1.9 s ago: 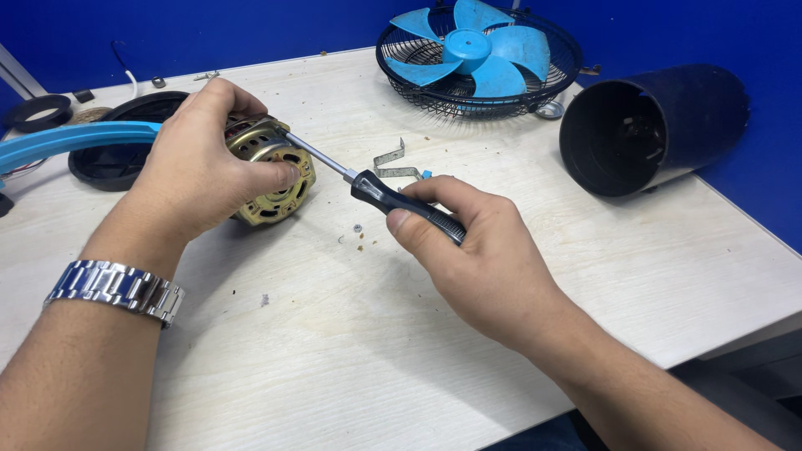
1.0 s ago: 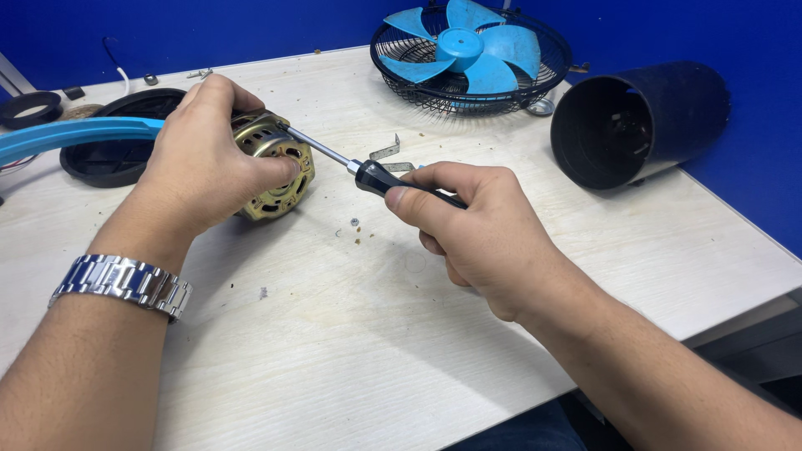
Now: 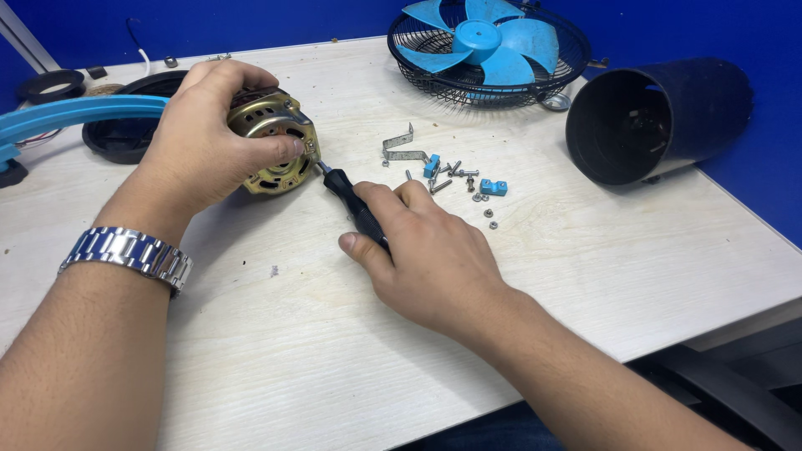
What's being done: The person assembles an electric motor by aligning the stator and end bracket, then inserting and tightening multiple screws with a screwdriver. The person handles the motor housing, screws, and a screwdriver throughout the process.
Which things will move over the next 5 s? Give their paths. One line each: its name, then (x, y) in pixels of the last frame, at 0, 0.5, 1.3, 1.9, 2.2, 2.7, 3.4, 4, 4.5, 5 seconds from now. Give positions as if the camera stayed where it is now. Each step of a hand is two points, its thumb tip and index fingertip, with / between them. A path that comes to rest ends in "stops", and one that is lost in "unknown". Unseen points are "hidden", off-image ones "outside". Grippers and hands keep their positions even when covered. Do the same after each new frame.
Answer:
brass-colored electric motor: (269, 142) (274, 141) (250, 133) (254, 119) (244, 93) (237, 89) (259, 108) (274, 116) (296, 125) (287, 102)
black-handled screwdriver: (347, 194) (285, 213) stops
silver screw: (409, 177) (409, 177) (409, 177) hidden hidden hidden (308, 115) (330, 104) (344, 101) hidden
left hand: (304, 149)/(273, 87) (306, 147)/(271, 84) (264, 163)/(236, 75) (246, 102)/(233, 71) (208, 64)/(236, 60) (178, 71)/(226, 49) (214, 98)/(243, 75) (240, 111)/(261, 87) (274, 156)/(278, 55) (298, 177)/(282, 35)
right hand: (352, 245)/(370, 204) (397, 221)/(384, 210) (399, 183)/(406, 173) (382, 188)/(387, 186) (380, 180)/(387, 182) (398, 176)/(394, 185) (324, 109)/(315, 110) (343, 111)/(356, 95) (357, 104)/(347, 93) (334, 93)/(363, 73)

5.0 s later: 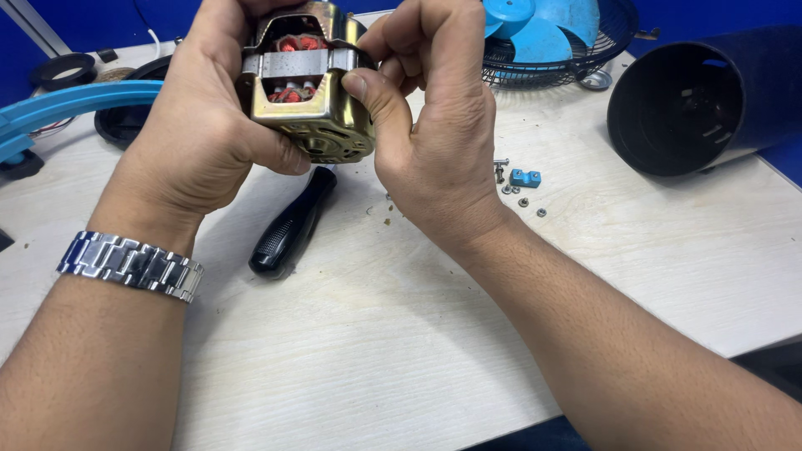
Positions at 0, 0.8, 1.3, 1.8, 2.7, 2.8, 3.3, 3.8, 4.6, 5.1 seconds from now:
brass-colored electric motor: (307, 83) (283, 110) (290, 130) (290, 133) (304, 126) (306, 128) (308, 128) (308, 129) (314, 129) (316, 125)
left hand: (319, 165)/(302, 6) (284, 148)/(282, 47) (314, 134)/(304, 56) (310, 135)/(307, 66) (313, 155)/(326, 74) (314, 160)/(327, 79) (314, 168)/(332, 87) (312, 164)/(334, 86) (316, 168)/(341, 84) (323, 165)/(347, 79)
right hand: (359, 72)/(393, 48) (304, 102)/(315, 89) (329, 103)/(346, 83) (344, 104)/(349, 87) (393, 194)/(401, 191) (396, 186)/(407, 189) (355, 113)/(350, 113) (349, 108)/(345, 113) (350, 115)/(350, 127) (376, 124)/(356, 141)

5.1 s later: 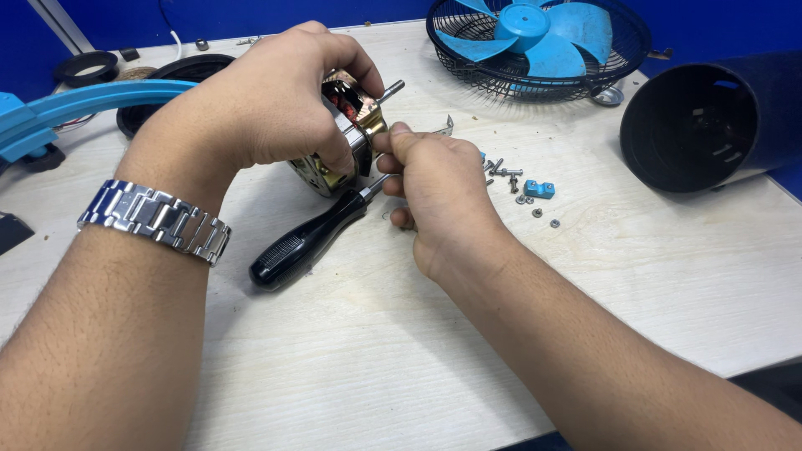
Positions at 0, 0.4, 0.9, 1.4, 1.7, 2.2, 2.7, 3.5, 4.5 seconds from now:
right hand: (397, 133)/(376, 150) (396, 138)/(373, 146) (389, 143)/(370, 145) (388, 152)/(367, 143) (383, 148)/(359, 139) (378, 125)/(359, 145) (369, 132)/(357, 133) (363, 138)/(344, 127) (377, 149)/(362, 153)

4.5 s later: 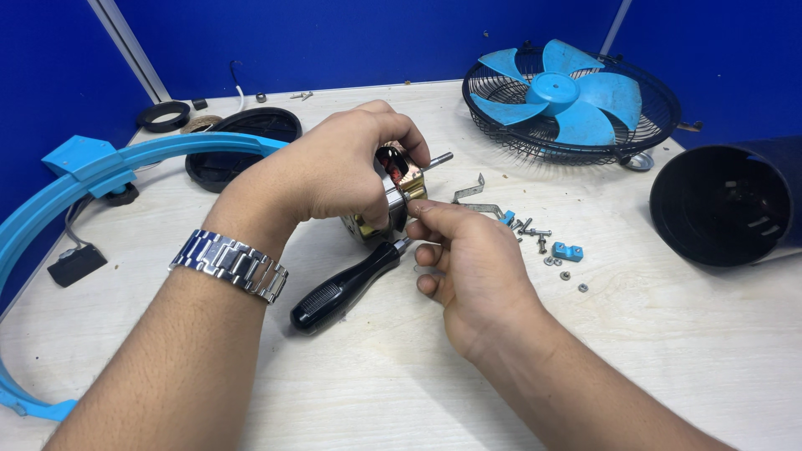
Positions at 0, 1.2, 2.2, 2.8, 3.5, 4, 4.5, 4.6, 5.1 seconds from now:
right hand: (424, 210)/(408, 211) (414, 213)/(395, 200) (422, 212)/(404, 193) (420, 221)/(405, 203) (417, 219)/(400, 199) (421, 219)/(406, 203) (428, 201)/(414, 200) (440, 192)/(428, 190) (412, 190)/(409, 179)

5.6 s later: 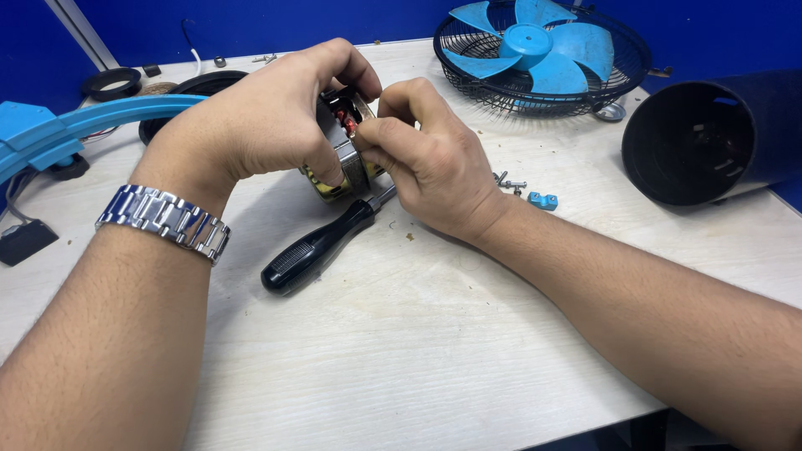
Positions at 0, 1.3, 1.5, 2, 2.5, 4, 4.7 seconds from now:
black-handled screwdriver: (348, 224) (348, 224) (348, 224) (348, 224) (348, 224) (336, 230) (464, 195)
left hand: (343, 186)/(370, 91) (344, 185)/(374, 97) (353, 176)/(372, 98) (346, 178)/(367, 99) (349, 181)/(363, 103) (375, 105)/(353, 99) (369, 160)/(346, 97)
right hand: (362, 150)/(361, 140) (365, 147)/(361, 137) (378, 139)/(373, 138) (377, 151)/(364, 147) (411, 153)/(363, 141) (263, 307)/(307, 248) (480, 236)/(473, 193)

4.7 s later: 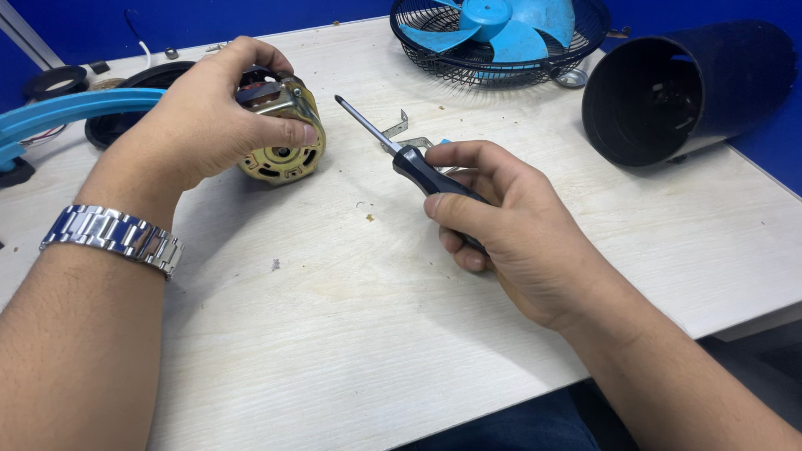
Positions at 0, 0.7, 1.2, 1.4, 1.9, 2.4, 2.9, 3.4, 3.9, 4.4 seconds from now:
black-handled screwdriver: (415, 167) (387, 162) (388, 164) (385, 164) (385, 165) (382, 164) (382, 163) (379, 163) (383, 157) (375, 160)
right hand: (427, 203)/(422, 163) (408, 212)/(406, 171) (409, 216)/(405, 175) (406, 215)/(403, 174) (406, 215)/(404, 176) (402, 219)/(396, 176) (403, 220)/(397, 175) (400, 220)/(395, 178) (406, 205)/(389, 180) (387, 202)/(384, 162)

